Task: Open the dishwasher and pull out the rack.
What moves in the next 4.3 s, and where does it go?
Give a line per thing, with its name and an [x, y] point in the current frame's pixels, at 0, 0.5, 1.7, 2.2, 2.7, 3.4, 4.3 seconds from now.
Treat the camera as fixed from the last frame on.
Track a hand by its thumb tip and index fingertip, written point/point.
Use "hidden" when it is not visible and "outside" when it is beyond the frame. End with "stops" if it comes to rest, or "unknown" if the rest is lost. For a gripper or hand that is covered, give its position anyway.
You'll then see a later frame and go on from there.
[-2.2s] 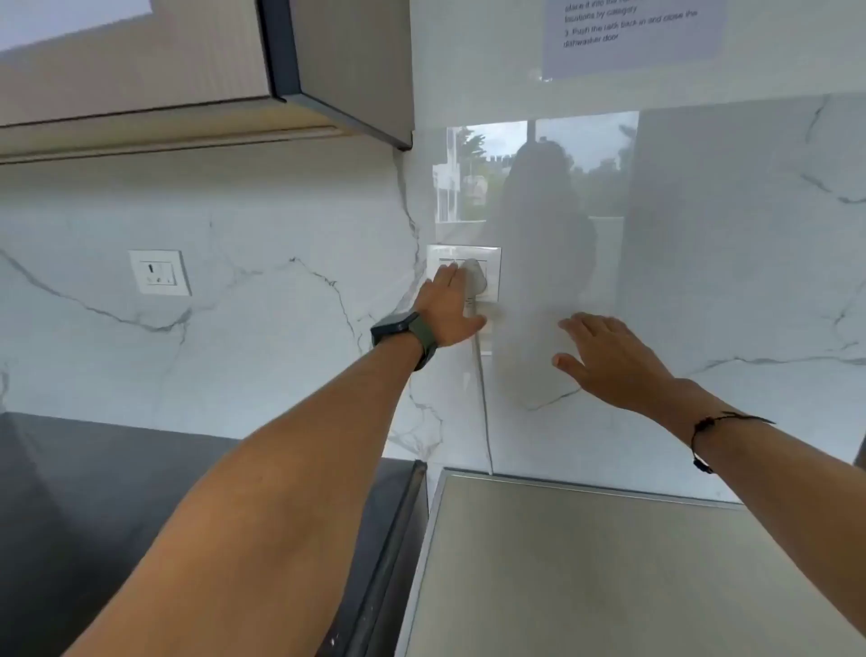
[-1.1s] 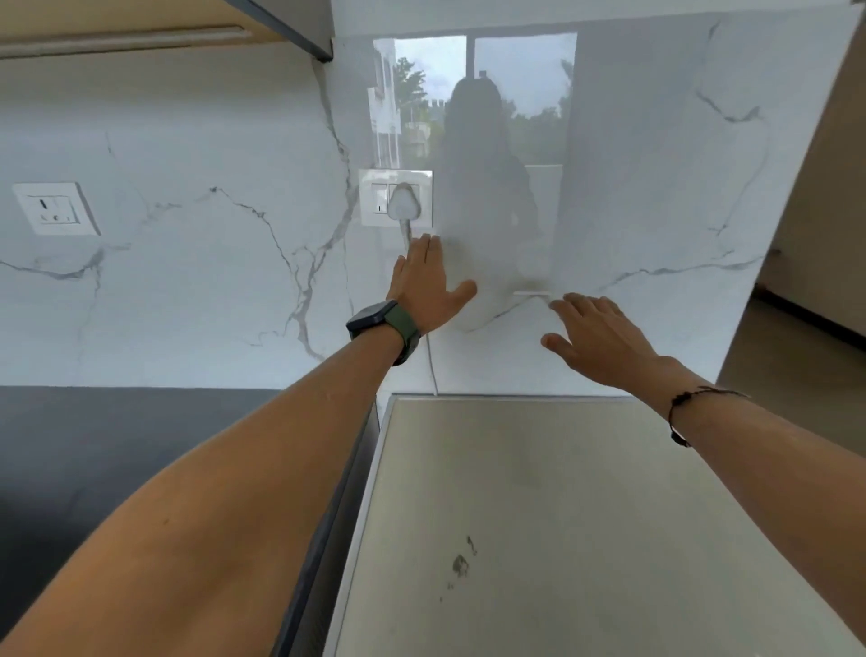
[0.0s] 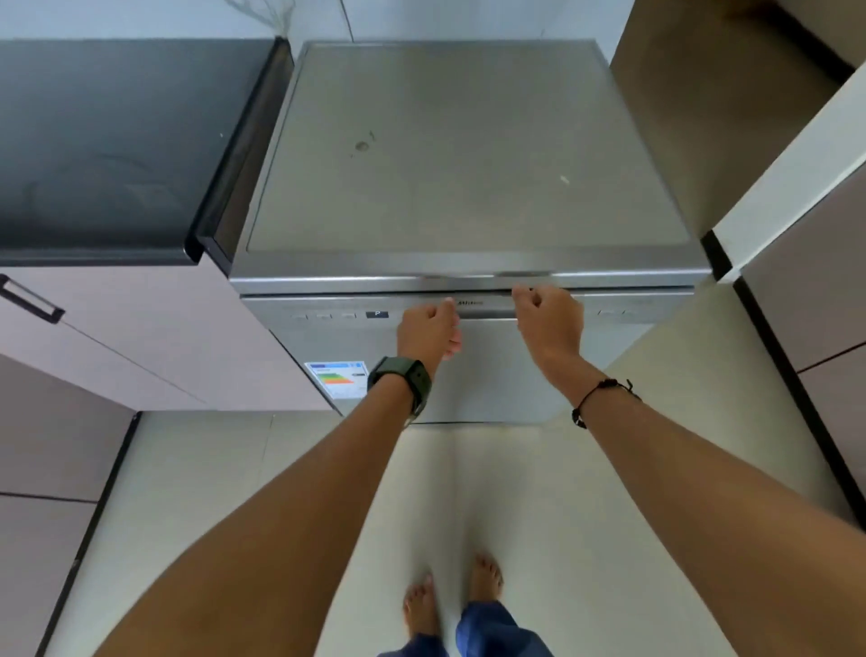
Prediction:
stainless steel dishwasher door: [480, 355] [469, 355] [463, 553] [458, 528] [455, 511] [461, 528] [461, 528]
upper wire dishwasher rack: hidden hidden hidden hidden hidden [446, 298] [461, 315]
left hand: [449, 302]/[459, 323] [436, 278]/[448, 286] outside unknown
right hand: [521, 283]/[528, 314] [496, 280]/[486, 284] outside unknown

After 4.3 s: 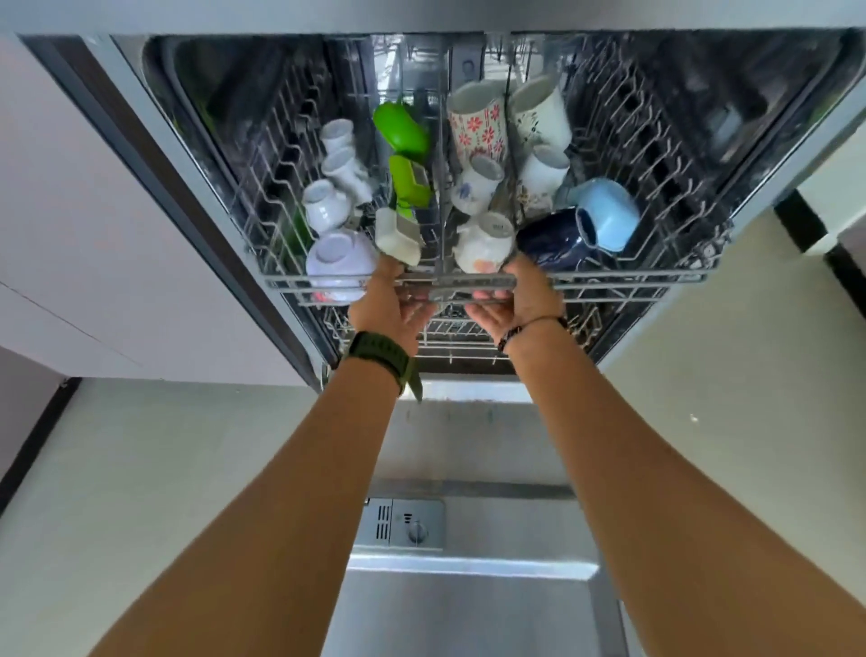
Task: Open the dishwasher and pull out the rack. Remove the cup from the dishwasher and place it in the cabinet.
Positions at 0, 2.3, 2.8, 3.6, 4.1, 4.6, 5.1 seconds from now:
upper wire dishwasher rack: [480, 190] [469, 271] stops
lower wire dishwasher rack: [460, 332] hidden [467, 386] [467, 512] [466, 532] stops

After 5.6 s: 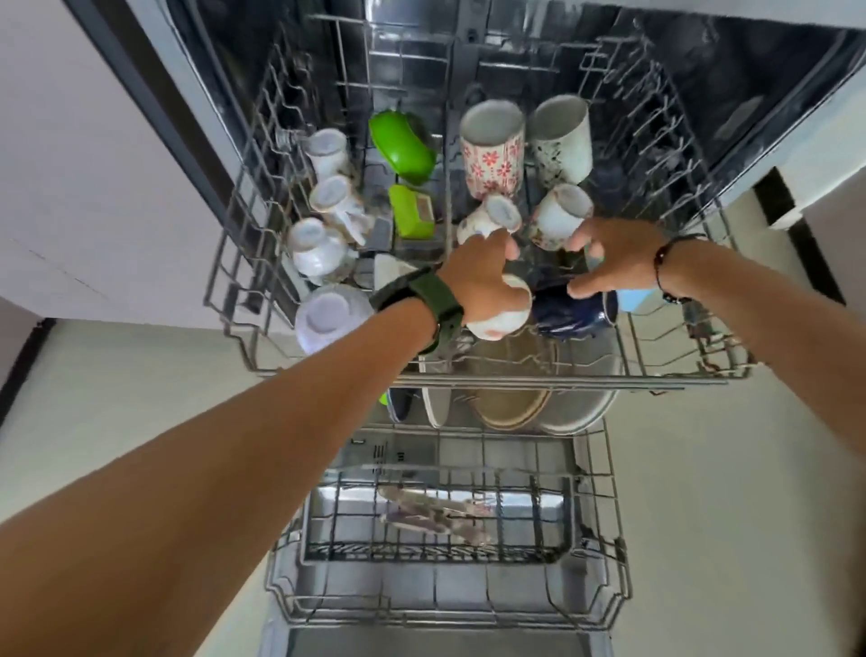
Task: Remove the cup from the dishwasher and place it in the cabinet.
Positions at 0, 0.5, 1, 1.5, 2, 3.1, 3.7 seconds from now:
white cup with orange flower: [503, 309] [513, 305] [457, 223] hidden hidden outside outside
dark navy mug: [571, 310] [564, 301] [614, 213] hidden hidden outside outside
left hand: [528, 295]/[511, 250] [503, 338]/[511, 266] [462, 275]/[456, 139] unknown
right hand: [563, 295]/[566, 247] [551, 328]/[559, 265] [610, 282]/[580, 159] unknown

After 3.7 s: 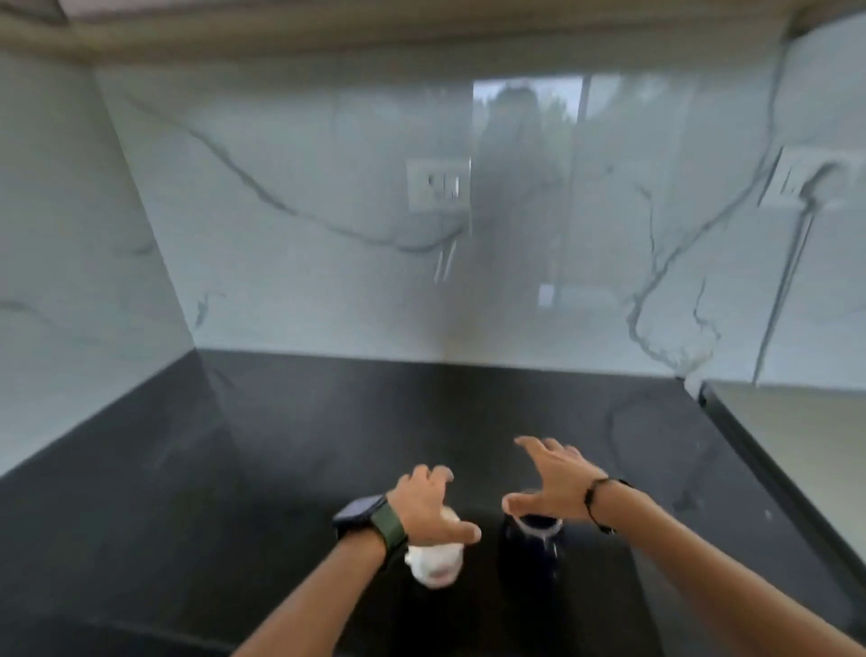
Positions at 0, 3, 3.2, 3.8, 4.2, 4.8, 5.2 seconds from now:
white cup with orange flower: [434, 558] [434, 558] [434, 558] [445, 538] [471, 460] outside outside
dark navy mug: [532, 545] [532, 545] [532, 545] [527, 538] [547, 471] outside outside

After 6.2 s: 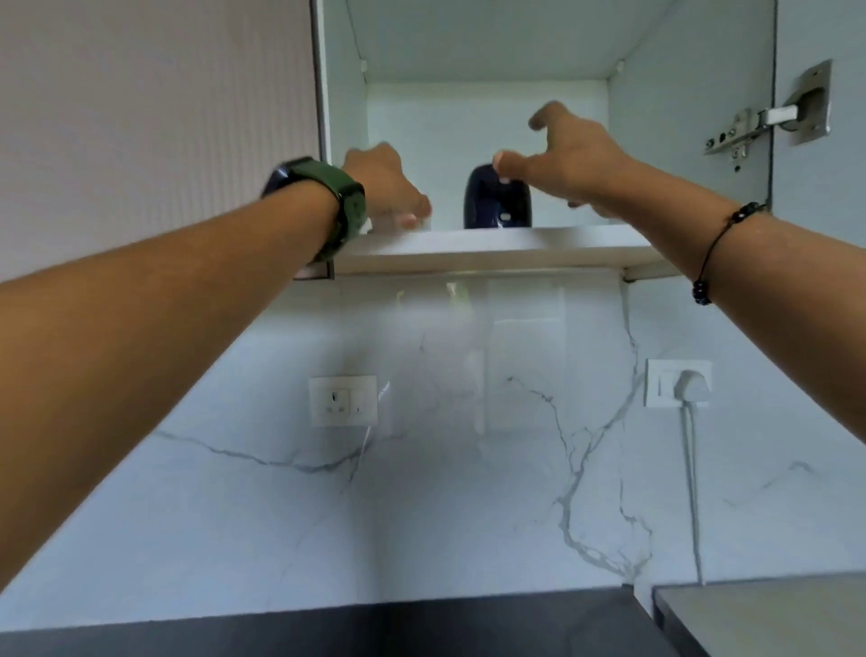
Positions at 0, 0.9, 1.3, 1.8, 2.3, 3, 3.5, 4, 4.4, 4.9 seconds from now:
small white cup with brown patterned rim: hidden outside outside outside outside hidden hidden outside outside [721, 218]
small white cup with blue flower: hidden outside outside outside outside outside hidden outside outside [816, 220]
left hand: [429, 205]/[392, 169] outside unknown
right hand: [494, 149]/[538, 115] outside unknown

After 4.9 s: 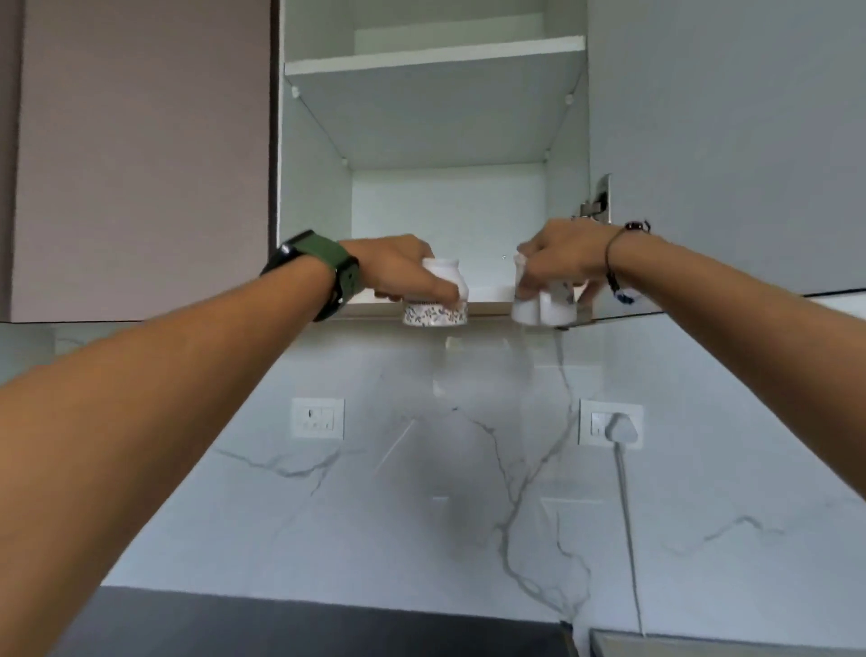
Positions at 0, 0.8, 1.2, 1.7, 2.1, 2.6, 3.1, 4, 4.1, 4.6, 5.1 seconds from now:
small white cup with brown patterned rim: [437, 293] [462, 272] [473, 270] stops
small white cup with blue flower: [543, 293] [545, 269] [535, 266] stops
left hand: [468, 310]/[440, 296] [493, 273]/[472, 268] [498, 277]/[483, 262] [480, 277]/[466, 245] [549, 392]/[550, 371] outside unknown
right hand: [518, 297]/[526, 280] [520, 270]/[537, 268] [523, 272]/[539, 265] [516, 276]/[543, 233] [612, 406]/[619, 385] outside unknown

